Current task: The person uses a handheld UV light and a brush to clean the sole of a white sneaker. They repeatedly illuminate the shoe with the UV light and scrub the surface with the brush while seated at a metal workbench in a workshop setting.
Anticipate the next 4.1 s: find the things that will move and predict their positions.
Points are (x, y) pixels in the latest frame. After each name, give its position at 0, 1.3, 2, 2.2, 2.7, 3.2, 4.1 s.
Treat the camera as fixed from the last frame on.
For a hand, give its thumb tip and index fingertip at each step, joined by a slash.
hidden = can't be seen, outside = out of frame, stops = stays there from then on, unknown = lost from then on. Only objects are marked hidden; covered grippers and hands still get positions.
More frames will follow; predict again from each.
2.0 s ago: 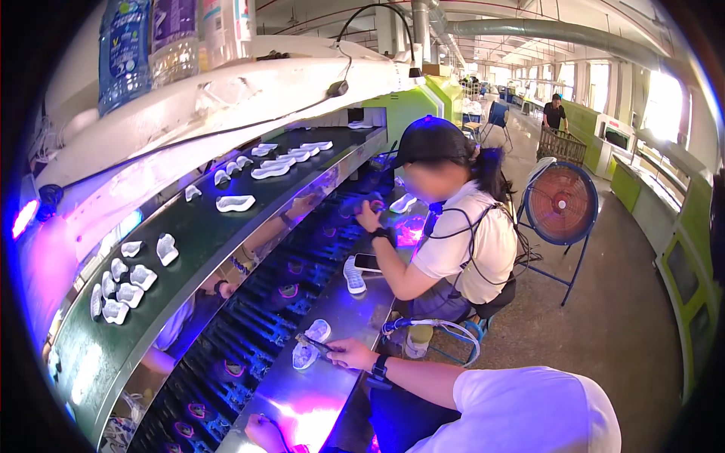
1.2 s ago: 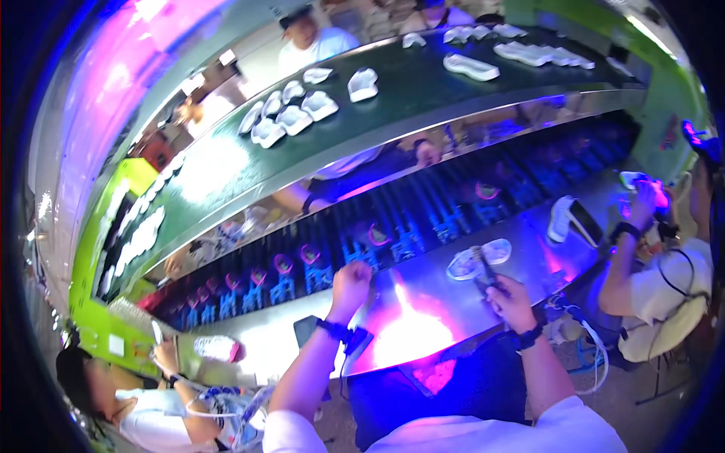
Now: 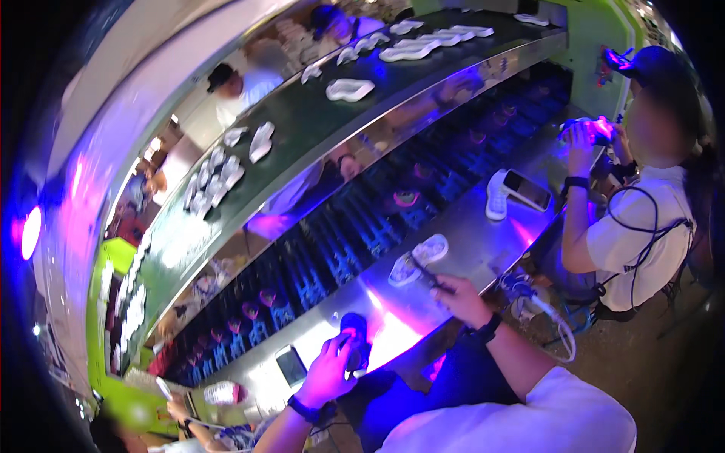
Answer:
black-handled brush: (428, 276) (423, 334) (428, 343) (433, 349) (432, 348) (427, 329) (426, 338)
dark sneaker with pink trim: (355, 341) (387, 366) (379, 354) (377, 357) (380, 357) (385, 354) (393, 357)
left hand: (356, 376)/(358, 340) (380, 382)/(386, 370) (374, 368)/(369, 349) (372, 372)/(364, 349) (373, 373)/(364, 347) (391, 374)/(381, 347) (389, 364)/(396, 359)
right hand: (433, 294)/(430, 282) (441, 348)/(432, 335) (442, 353)/(433, 341) (444, 359)/(436, 348) (448, 360)/(439, 345) (438, 341)/(429, 330) (434, 347)/(427, 334)

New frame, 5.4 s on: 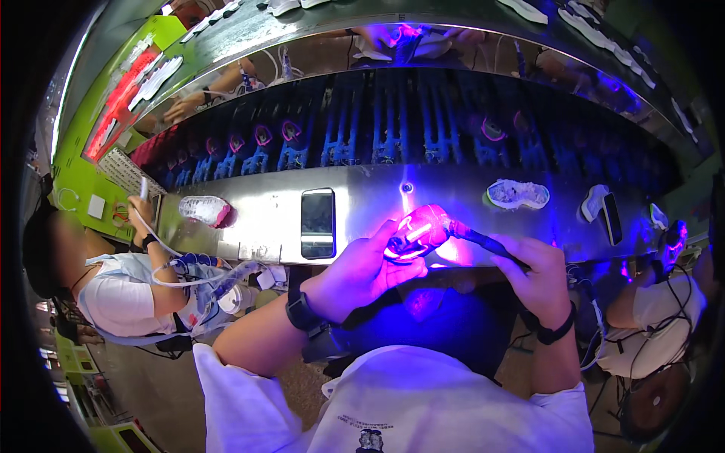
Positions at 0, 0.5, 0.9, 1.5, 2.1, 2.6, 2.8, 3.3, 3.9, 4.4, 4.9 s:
black-handled brush: (480, 240) (489, 250) (509, 247) (493, 277) (519, 246) (541, 256) (542, 257) (535, 218) (531, 218) (532, 215) (540, 213)
dark sneaker with pink trim: (419, 233) (428, 253) (463, 257) (480, 235) (480, 251) (391, 132) (370, 119) (361, 124) stops
dark sneaker with pink trim: (492, 129) (492, 129) (492, 129) (492, 129) (492, 129) (492, 129) (492, 129) (492, 129) (476, 119) (428, 125) (428, 125)
left hand: (390, 216)/(417, 234) (411, 245)/(445, 256) (434, 257)/(446, 244) (457, 256)/(449, 216) (461, 281)/(455, 226) (396, 125)/(380, 122) (372, 115)/(357, 118) (459, 138)/(445, 115) (468, 140)/(454, 114) (434, 143)/(424, 139) (417, 179)/(418, 186)
right hand: (498, 263)/(496, 237) (495, 269)/(495, 244) (511, 270)/(517, 244) (499, 295)/(501, 272) (522, 269)/(525, 245) (535, 276)/(538, 261) (538, 275)/(540, 263) (530, 236)/(532, 225) (526, 236)/(528, 224) (528, 234)/(528, 223) (533, 231)/(536, 220)

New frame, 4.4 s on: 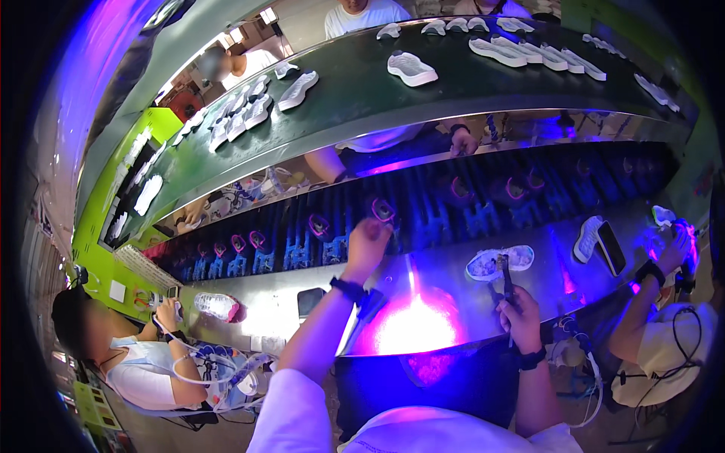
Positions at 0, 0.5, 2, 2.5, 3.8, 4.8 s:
black-handled brush: (506, 281) (516, 275) (521, 273) stops
left hand: (389, 229)/(380, 226) (376, 270)/(380, 276) (392, 270)/(393, 276) (398, 273)/(395, 275) (462, 356)/(443, 307) (470, 353)/(453, 308)
right hand: (503, 303)/(503, 290) (511, 297)/(514, 283) (515, 295)/(516, 281) (516, 294)/(518, 280) (515, 296)/(516, 286) (519, 292)/(519, 281)

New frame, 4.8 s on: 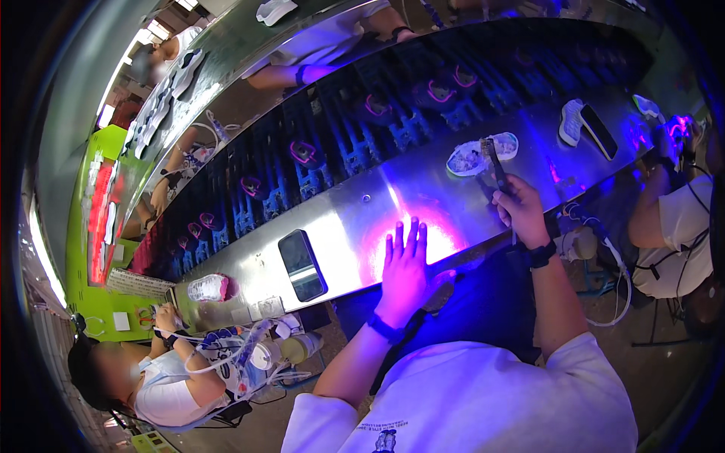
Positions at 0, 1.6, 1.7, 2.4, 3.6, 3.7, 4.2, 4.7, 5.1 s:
black-handled brush: (496, 166) (502, 165) (503, 166) (505, 166) (511, 172) (515, 180) (506, 208) (515, 243) (522, 220)
dark sneaker with pink trim: (376, 105) (376, 105) (376, 105) (376, 105) (387, 146) (411, 165) (471, 250) (461, 236) (484, 217)
left hand: (454, 276)/(419, 227) (467, 241)/(434, 200) (464, 227)/(430, 188) (377, 189)/(345, 164) (379, 154)/(378, 150) (412, 183)/(399, 167) (449, 267)/(460, 247) (445, 262)/(457, 241) (447, 242)/(469, 219)
right hand: (496, 194)/(494, 181) (502, 190)/(500, 178) (501, 190)/(500, 178) (504, 193)/(502, 182) (516, 194)/(513, 178) (520, 199)/(517, 179) (519, 228)/(510, 198) (526, 257)/(514, 236) (532, 236)/(522, 216)

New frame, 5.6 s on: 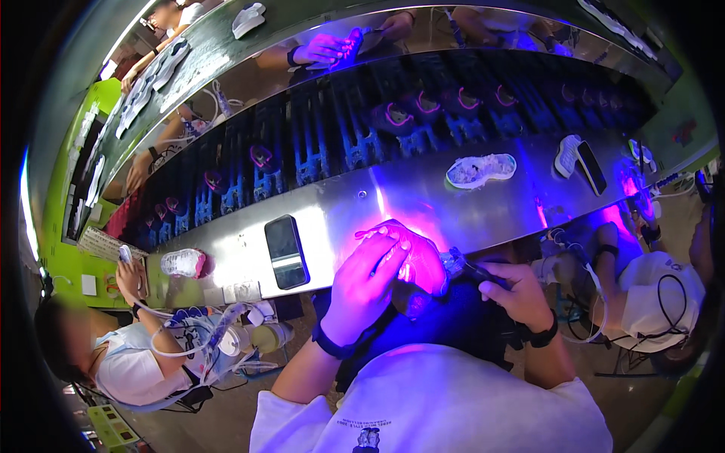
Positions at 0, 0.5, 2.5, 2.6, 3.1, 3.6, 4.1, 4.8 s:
black-handled brush: (470, 270) (465, 275) (475, 254) (480, 261) (481, 246) (472, 234) (487, 242) (505, 230)
dark sneaker with pink trim: (416, 260) (405, 269) (432, 263) (425, 251) (419, 240) (417, 252) (435, 255) (404, 153)
left hand: (386, 272)/(406, 246) (378, 283)/(387, 250) (429, 277)/(424, 261) (425, 264)/(413, 244) (408, 232)/(423, 239) (390, 243)/(414, 248) (424, 254)/(450, 253) (408, 147)/(397, 148)
right hand: (480, 288)/(471, 267) (475, 293)/(471, 265) (483, 269)/(477, 249) (494, 275)/(488, 253) (495, 261)/(490, 240) (491, 248)/(483, 223) (497, 257)/(492, 232) (506, 249)/(504, 236)

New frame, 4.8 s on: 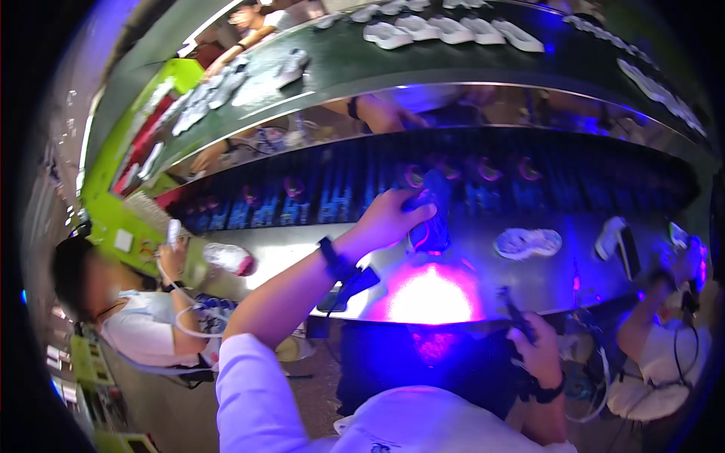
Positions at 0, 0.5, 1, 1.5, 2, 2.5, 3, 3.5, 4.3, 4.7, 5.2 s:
black-handled brush: (515, 314) (537, 283) (530, 291) (533, 288) (526, 299) (538, 321) (504, 315) (514, 343) (506, 345) (503, 337) (511, 320)
dark sneaker with pink trim: (431, 213) (336, 180) (371, 180) stops
dark sneaker with pink trim: (415, 177) (415, 177) (407, 175) (449, 164) (468, 260) (478, 293) (456, 356) (483, 324) (469, 327) (454, 330) (462, 316)
left hand: (429, 211)/(423, 208) (343, 172)/(333, 174) (422, 189)/(414, 166) (443, 186)/(432, 149) (424, 291)/(445, 255) (462, 299)/(456, 270) (436, 346)/(455, 340) (457, 334)/(477, 320) (443, 327)/(463, 302) (439, 334)/(451, 305) (462, 343)/(465, 309)
right hand: (511, 334)/(514, 319) (531, 307)/(533, 291) (523, 309)/(524, 294) (527, 308)/(532, 286) (521, 319)/(527, 297) (531, 340)/(538, 311) (509, 336)/(511, 306) (516, 358)/(515, 333) (507, 363)/(504, 338) (508, 357)/(508, 331) (515, 335)/(511, 311)

